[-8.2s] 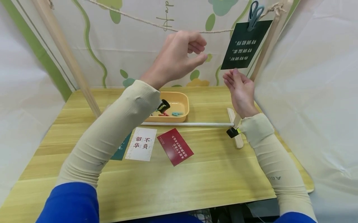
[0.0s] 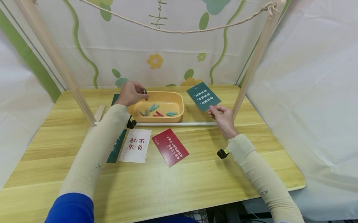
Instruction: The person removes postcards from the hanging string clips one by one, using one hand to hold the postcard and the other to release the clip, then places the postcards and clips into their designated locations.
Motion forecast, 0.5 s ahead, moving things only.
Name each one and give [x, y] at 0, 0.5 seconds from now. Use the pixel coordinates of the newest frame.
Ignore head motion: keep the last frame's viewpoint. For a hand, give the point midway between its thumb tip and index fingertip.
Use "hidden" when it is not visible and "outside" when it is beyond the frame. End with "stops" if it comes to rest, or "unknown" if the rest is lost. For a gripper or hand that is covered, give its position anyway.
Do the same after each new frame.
dark green postcard with white text: [204, 97] [203, 104]

